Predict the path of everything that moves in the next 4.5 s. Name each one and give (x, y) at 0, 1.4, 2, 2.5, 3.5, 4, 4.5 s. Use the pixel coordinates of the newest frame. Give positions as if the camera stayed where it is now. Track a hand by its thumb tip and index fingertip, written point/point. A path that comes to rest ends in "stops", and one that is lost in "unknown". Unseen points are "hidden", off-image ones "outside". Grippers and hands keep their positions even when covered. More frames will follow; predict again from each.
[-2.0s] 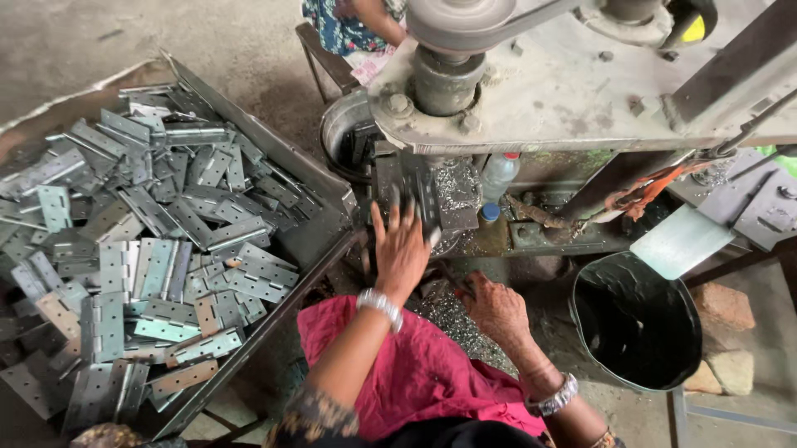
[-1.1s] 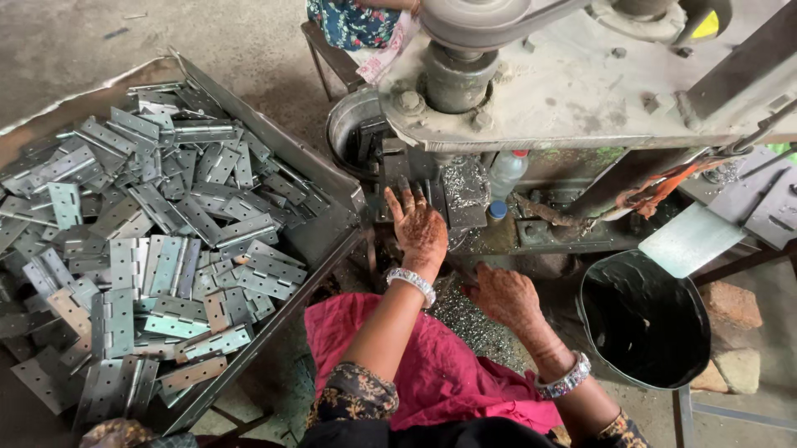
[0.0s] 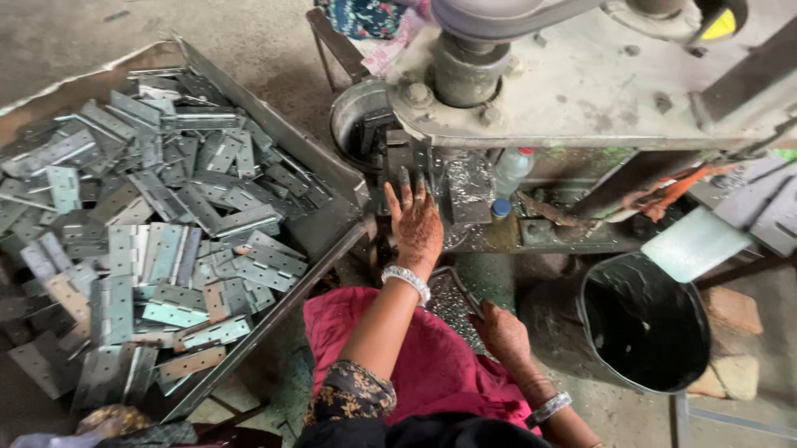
metal press lever: (467, 295) (468, 277) (489, 301) (465, 283) (466, 291) (468, 279) (466, 295)
steel butt hinge: (276, 255) (273, 258) (401, 262) (434, 216) (430, 188) (429, 179) (428, 164)
left hand: (436, 204)/(426, 185) (296, 261)/(302, 259) (397, 261)/(392, 235) (451, 238)/(434, 224) (441, 218)/(427, 203) (433, 208)/(426, 198) (433, 192)/(425, 176)
right hand: (466, 311)/(483, 306) (472, 294)/(486, 285) (418, 273)/(413, 262) (467, 305)/(483, 291) (463, 302)/(482, 297) (468, 305)/(488, 298) (470, 304)/(489, 302)

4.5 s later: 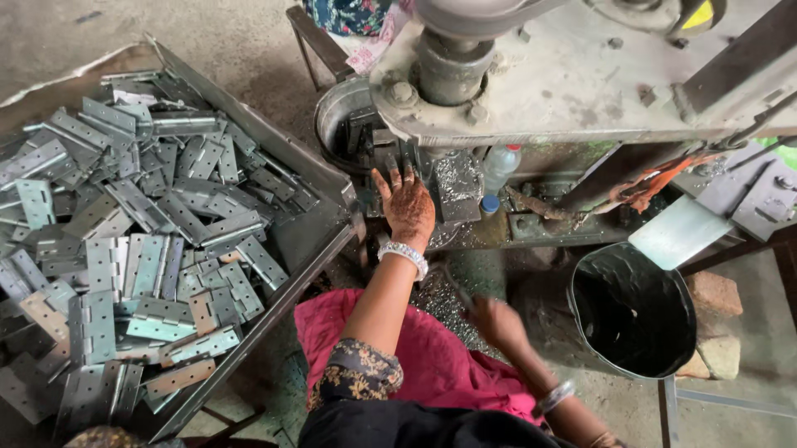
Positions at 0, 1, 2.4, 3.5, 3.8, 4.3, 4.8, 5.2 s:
metal press lever: (458, 291) (453, 275) (460, 294) (459, 273) (459, 270) (484, 287) (464, 247) (452, 251)
steel butt hinge: (415, 162) (422, 206) (416, 177) (414, 162) stops
steel butt hinge: (233, 229) (233, 229) (233, 229) (233, 229) (234, 225) (392, 266) (421, 213) (421, 207)
left hand: (421, 190)/(412, 174) (438, 226)/(413, 207) (425, 209)/(415, 191) (304, 227)/(264, 214) (254, 218)/(248, 213) (375, 264)/(380, 253) (441, 247)/(433, 224) (429, 223)/(418, 196)
right hand: (462, 301)/(481, 298) (458, 291)/(472, 274) (459, 310)/(475, 302) (468, 288)/(479, 274) (462, 282)/(476, 264) (411, 270)/(411, 258) (470, 253)/(468, 219) (476, 260)/(482, 265)

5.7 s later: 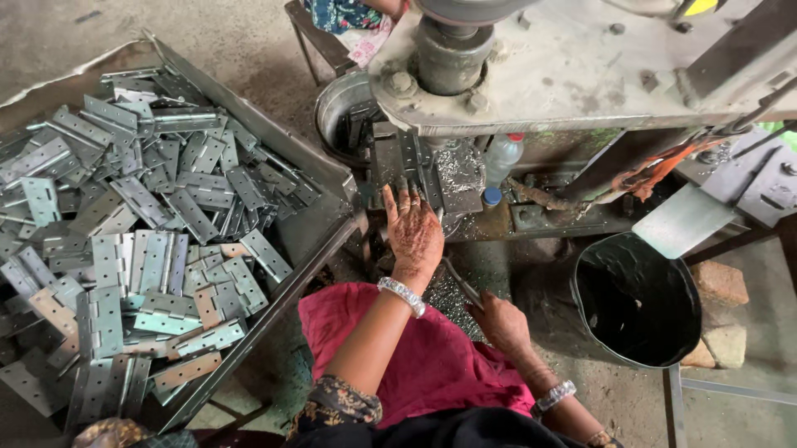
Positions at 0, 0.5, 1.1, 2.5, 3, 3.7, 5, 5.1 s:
metal press lever: (464, 287) (463, 288) (466, 273) (458, 271) (460, 263) (463, 287) (466, 279) (460, 267)
steel butt hinge: (425, 187) (422, 182) (419, 168) (424, 200) (423, 186) (421, 176) (416, 153) (416, 153)
left hand: (437, 213)/(415, 194) (430, 210)/(414, 192) (425, 192)/(414, 174) (441, 210)/(420, 189) (440, 201)/(413, 178) (423, 199)/(415, 181) (269, 238)/(243, 224) (267, 237)/(245, 224)
right hand: (465, 303)/(483, 305) (457, 298)/(477, 301) (464, 294)/(484, 293) (459, 288)/(478, 275) (460, 283)/(483, 271) (460, 303)/(477, 298) (469, 296)/(488, 288) (469, 281)/(484, 265)

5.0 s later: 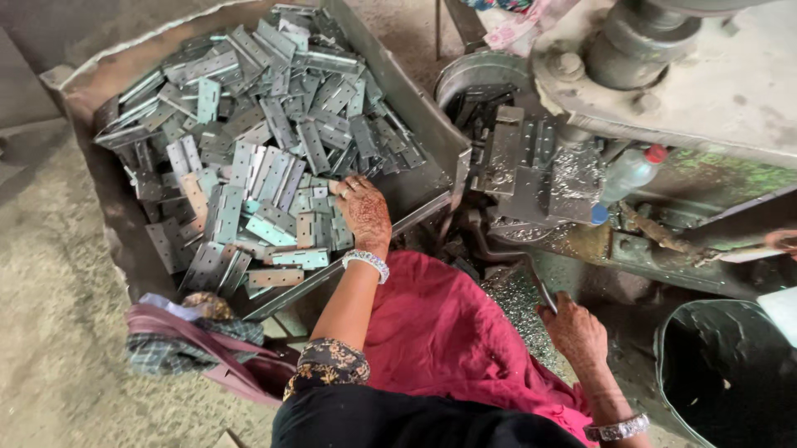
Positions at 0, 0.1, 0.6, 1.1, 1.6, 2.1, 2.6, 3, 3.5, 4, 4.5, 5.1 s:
metal press lever: (542, 287) (542, 273) (578, 253) (578, 253) (548, 266) (537, 294) (544, 285) (542, 280) (542, 276) (542, 279) (545, 273) (537, 279)
steel butt hinge: (351, 203) (358, 204) (486, 232) (525, 206) (523, 205) (523, 183) (526, 166) (528, 156) (526, 188) (530, 166) (531, 172) (525, 184)
left hand: (366, 189)/(349, 169) (365, 188)/(350, 170) (476, 235)/(480, 222) (510, 194)/(508, 184) (531, 228)/(518, 203) (529, 210)/(520, 188) (521, 199)/(519, 180) (525, 192)/(522, 168) (530, 216)/(516, 185) (544, 196)/(527, 198) (530, 206)/(518, 178) (533, 213)/(519, 184)
right hand: (536, 306)/(558, 306) (543, 291)/(564, 280) (472, 262)/(479, 237) (542, 219)/(540, 196) (537, 288)/(561, 277) (530, 310)/(547, 313) (531, 303)/(549, 307) (529, 303)/(550, 305) (531, 295)/(555, 292) (526, 294)/(552, 291) (526, 290)/(556, 286) (530, 299)/(555, 297)

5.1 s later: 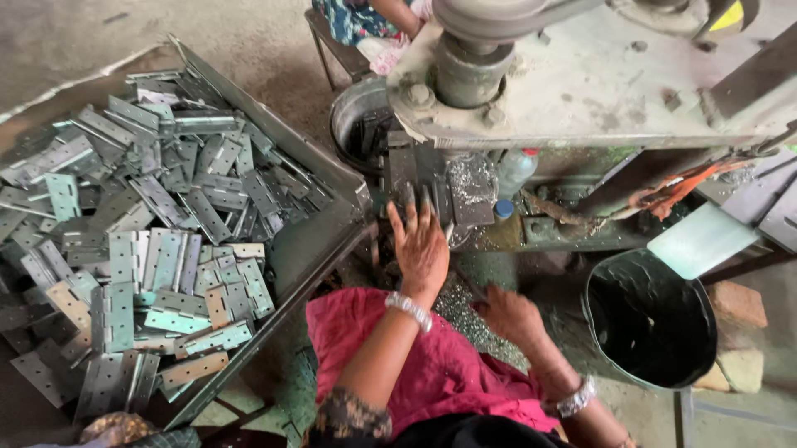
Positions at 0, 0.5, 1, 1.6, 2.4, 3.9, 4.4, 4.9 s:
metal press lever: (467, 285) (473, 284) (470, 296) (469, 283) (482, 270) (482, 270) (473, 247) (466, 262)
steel butt hinge: (431, 199) (433, 188) (432, 179) (429, 164) stops
steel butt hinge: (260, 193) (260, 193) (260, 193) (260, 193) (264, 189) (404, 248) (432, 224) (429, 202)
left hand: (447, 223)/(427, 199) (445, 221)/(427, 205) (444, 208)/(429, 189) (439, 202)/(430, 187) (275, 180)/(245, 164) (385, 266)/(387, 248) (439, 248)/(439, 229) (439, 217)/(428, 207)
right hand: (469, 301)/(492, 292) (470, 301)/(490, 297) (467, 304)/(485, 301) (467, 300)/(488, 296) (495, 274)/(500, 258) (433, 257)/(431, 241) (476, 241)/(487, 222) (481, 271)/(487, 268)

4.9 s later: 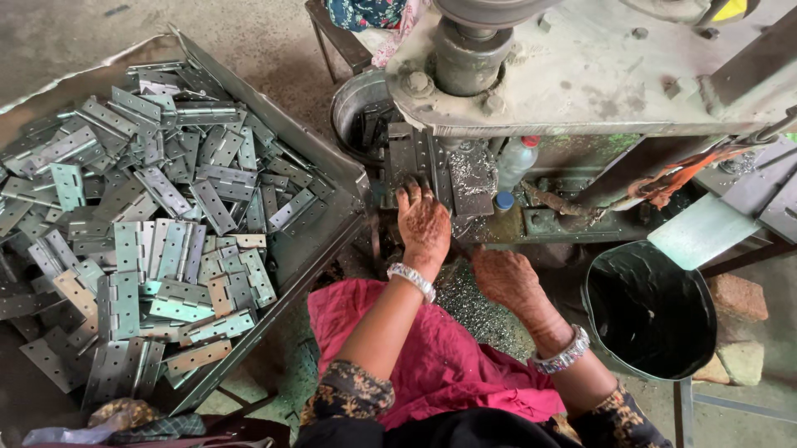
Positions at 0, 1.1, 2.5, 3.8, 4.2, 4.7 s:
metal press lever: (466, 253) (470, 285) (469, 263) (468, 280) stops
steel butt hinge: (430, 193) (430, 165) (433, 200) (430, 168) (429, 159) (428, 154)
left hand: (439, 209)/(429, 199) (437, 194)/(427, 173) (436, 221)/(429, 209) (445, 200)/(430, 184) (435, 191)/(425, 174) (439, 187)/(430, 164)
right hand: (481, 262)/(487, 260) (472, 296)/(488, 290) (471, 274)/(483, 258) (473, 292)/(491, 287) (472, 296)/(491, 288) (474, 304)/(488, 296)

